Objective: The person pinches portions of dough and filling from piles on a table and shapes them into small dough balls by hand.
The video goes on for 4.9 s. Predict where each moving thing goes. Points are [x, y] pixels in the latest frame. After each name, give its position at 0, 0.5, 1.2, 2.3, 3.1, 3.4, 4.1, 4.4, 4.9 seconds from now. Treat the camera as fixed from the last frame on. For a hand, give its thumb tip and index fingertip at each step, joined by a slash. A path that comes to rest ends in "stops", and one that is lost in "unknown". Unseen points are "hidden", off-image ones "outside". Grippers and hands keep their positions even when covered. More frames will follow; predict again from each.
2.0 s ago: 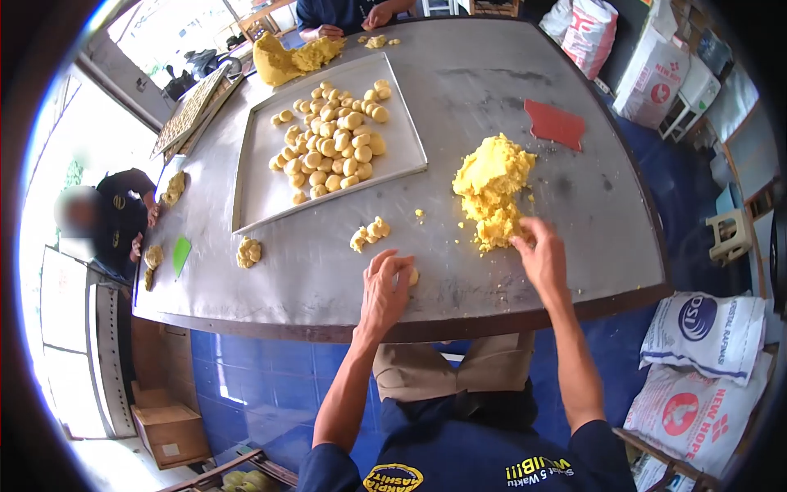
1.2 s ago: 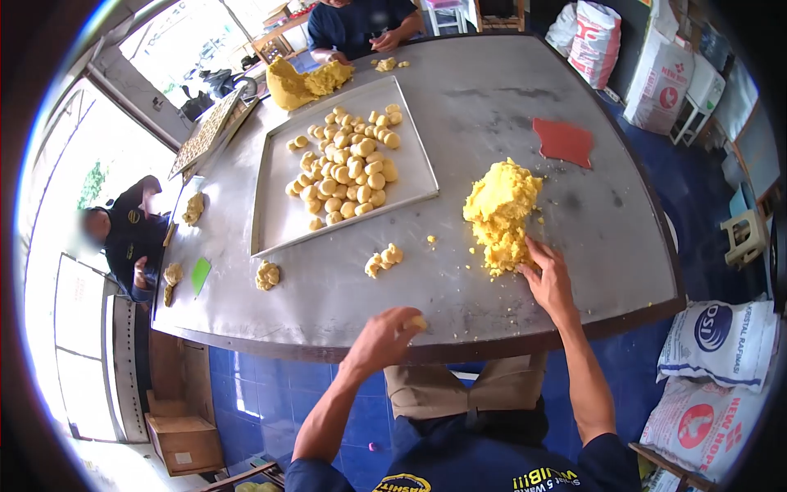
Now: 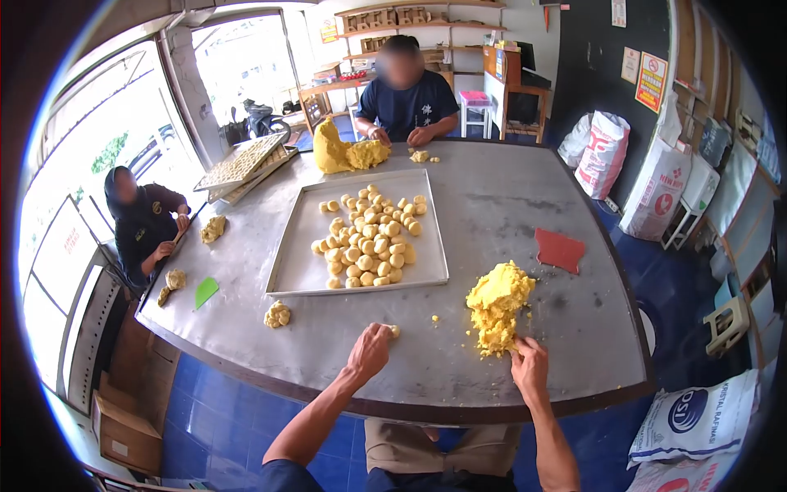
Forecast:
pale dough piece: hidden hidden [414, 370] [445, 362] [435, 375] [443, 378] [432, 367] [427, 362] [432, 370]
left hand: [385, 338]/[390, 332] [423, 375]/[418, 363] [431, 330]/[425, 323] [442, 360]/[444, 358] [452, 376]/[444, 370] [455, 372]/[448, 367] [439, 366]/[439, 358] [426, 357]/[426, 354] [441, 329]/[436, 324]
right hand: [517, 352]/[515, 337] [522, 358]/[523, 339] [527, 370]/[524, 351] [454, 374]/[449, 357] [444, 369]/[447, 356] [454, 363]/[459, 343] [501, 353]/[508, 336] [507, 344]/[520, 325] [508, 349]/[517, 325]

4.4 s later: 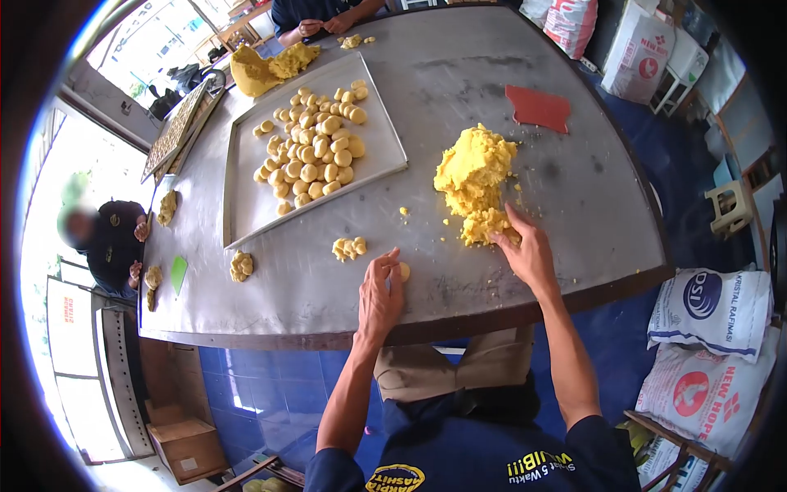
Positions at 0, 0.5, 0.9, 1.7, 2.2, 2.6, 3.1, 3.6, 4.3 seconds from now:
pale dough piece: hidden hidden hidden hidden [376, 283] [381, 282] [388, 282] [395, 281] [424, 279]
pinch of yellow filling: hidden hidden hidden hidden [513, 175] [533, 211] [535, 202] [495, 229] [427, 274]
left hand: [398, 267]/[399, 263] [409, 227]/[401, 222] [333, 249]/[326, 231] [347, 254]/[347, 249] [376, 292]/[376, 276] [403, 242]/[388, 230] [397, 244]/[392, 239] [391, 276]/[385, 269] [437, 275]/[426, 269]
right hand: [496, 230]/[508, 203] [498, 236]/[504, 205] [499, 237]/[499, 212] [513, 239]/[506, 224] [525, 178]/[512, 174] [541, 217]/[531, 203] [542, 205]/[530, 195] [532, 260]/[522, 233] [437, 279]/[430, 263]

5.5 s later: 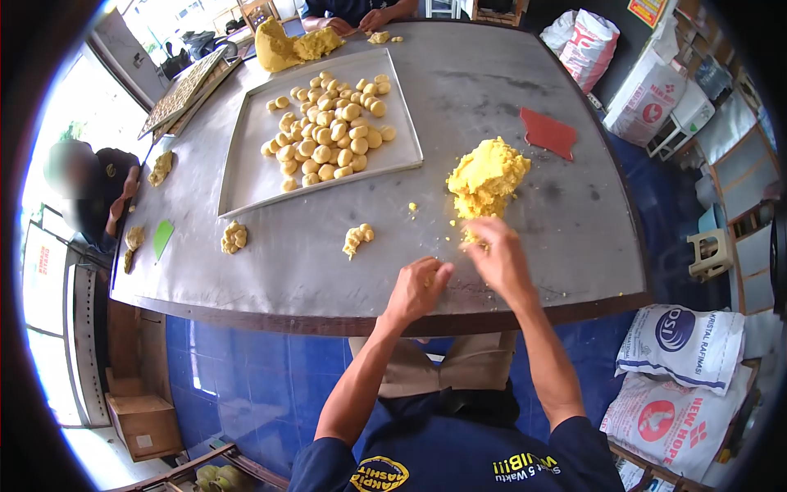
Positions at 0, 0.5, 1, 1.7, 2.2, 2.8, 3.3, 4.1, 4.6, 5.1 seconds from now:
pale dough piece: [429, 279] [415, 276] [411, 267] hidden hidden hidden hidden hidden hidden hidden
pale dough piece: hidden hidden hidden hidden hidden [374, 240] hidden hidden hidden [408, 272]
left hand: [448, 267]/[442, 273] [415, 260]/[423, 265] [400, 251]/[399, 252] [364, 262]/[349, 238] [368, 252]/[358, 234] [374, 225]/[365, 226] [356, 238]/[358, 232] [416, 233]/[402, 213] [411, 241]/[403, 229] [404, 265]/[397, 261]
right hand: [467, 245]/[469, 224] [503, 248]/[507, 231] [504, 248]/[509, 232] [494, 249]/[502, 221] [512, 241]/[509, 222] [511, 250]/[515, 228] [510, 249]/[507, 238] [518, 252]/[509, 238] [519, 277]/[512, 254] [519, 268]/[515, 247]

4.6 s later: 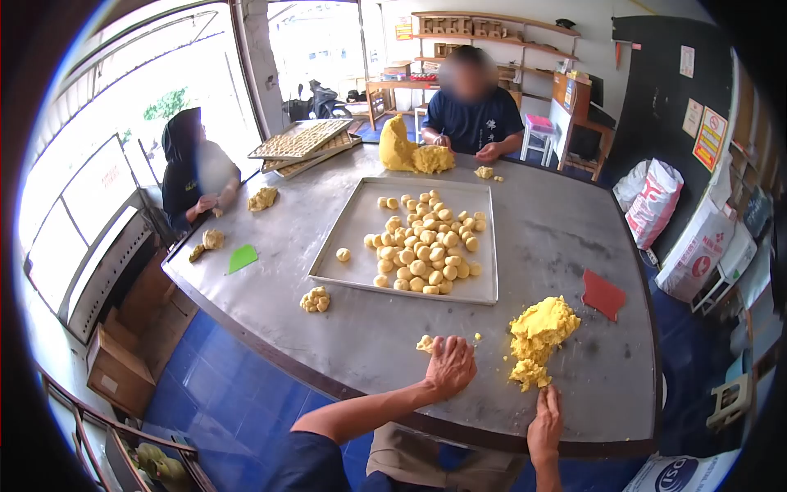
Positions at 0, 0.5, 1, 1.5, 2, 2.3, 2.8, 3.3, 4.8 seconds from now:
pale dough piece: hidden [458, 386] [488, 388] [481, 392] [464, 382] [454, 375] [462, 379] [488, 397] [448, 395]
left hand: [469, 363]/[466, 351] [459, 379]/[454, 374] [485, 393]/[483, 385] [490, 396]/[487, 384] [478, 370]/[477, 391] [460, 371]/[465, 374] [465, 371]/[466, 363] [473, 294]/[484, 289] [453, 395]/[458, 377]
right hand: [545, 411]/[545, 391] [547, 404]/[549, 386] [490, 397]/[490, 381] [485, 396]/[484, 379] [534, 382]/[540, 365] [530, 393]/[542, 371] [533, 391]/[545, 374] [535, 394]/[545, 376] [528, 383]/[541, 364]

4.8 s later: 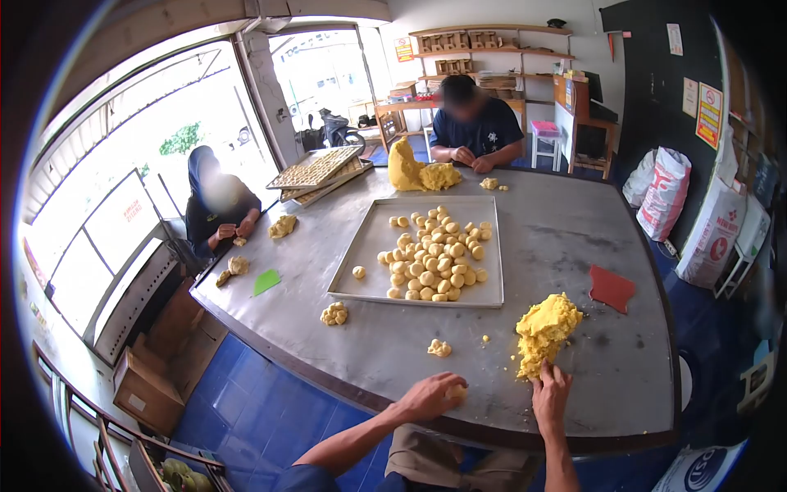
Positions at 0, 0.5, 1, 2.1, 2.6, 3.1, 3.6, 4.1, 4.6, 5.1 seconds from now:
pale dough piece: hidden hidden hidden hidden [456, 387] [477, 386] [500, 384] [485, 389] [478, 384] [472, 381]
pinch of yellow filling: hidden [553, 376] [540, 384] [540, 384] [538, 385] [535, 386] [507, 386] hidden hidden hidden
left hand: [459, 393]/[464, 375] [434, 354]/[434, 347] [438, 342]/[436, 336] [479, 357]/[472, 345] [485, 357]/[481, 341] [461, 383]/[458, 373] [495, 382]/[496, 374] [487, 395]/[484, 384] [495, 398]/[492, 391] [467, 364]/[477, 375]
right hand: [535, 380]/[546, 360] [555, 385]/[558, 369] [551, 380]/[550, 366] [553, 385]/[553, 375] [551, 402]/[553, 381] [544, 409]/[539, 386] [508, 391]/[513, 377] [486, 392]/[484, 383] [490, 391]/[490, 368] [525, 385]/[529, 362]

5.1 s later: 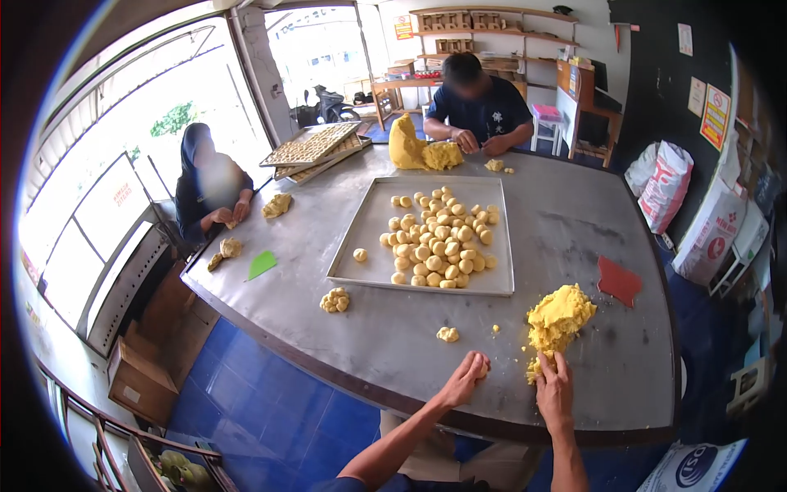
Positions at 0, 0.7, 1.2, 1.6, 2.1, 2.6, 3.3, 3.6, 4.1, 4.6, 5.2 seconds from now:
pale dough piece: hidden hidden hidden hidden hidden hidden hidden hidden [477, 378] [478, 378] [511, 371]
pinch of yellow filling: hidden hidden hidden hidden hidden hidden hidden [558, 373] [568, 378] [563, 384] [515, 368]
left hand: [480, 357]/[490, 367] [476, 365]/[475, 366] [479, 352]/[481, 341] [444, 341]/[448, 317] [458, 340]/[457, 328] [454, 325]/[452, 322] [476, 383]/[473, 372] [499, 351]/[490, 335] [491, 354]/[489, 343] [472, 379]/[470, 369] [505, 368]/[505, 368]
right hand: [538, 378]/[542, 355] [544, 380]/[548, 364] [543, 381]/[549, 363] [545, 371]/[556, 352] [547, 375]/[563, 354] [561, 370]/[563, 353] [558, 378]/[568, 359] [557, 381]/[564, 364] [571, 382]/[570, 369] [563, 397]/[560, 384] [512, 383]/[513, 367]

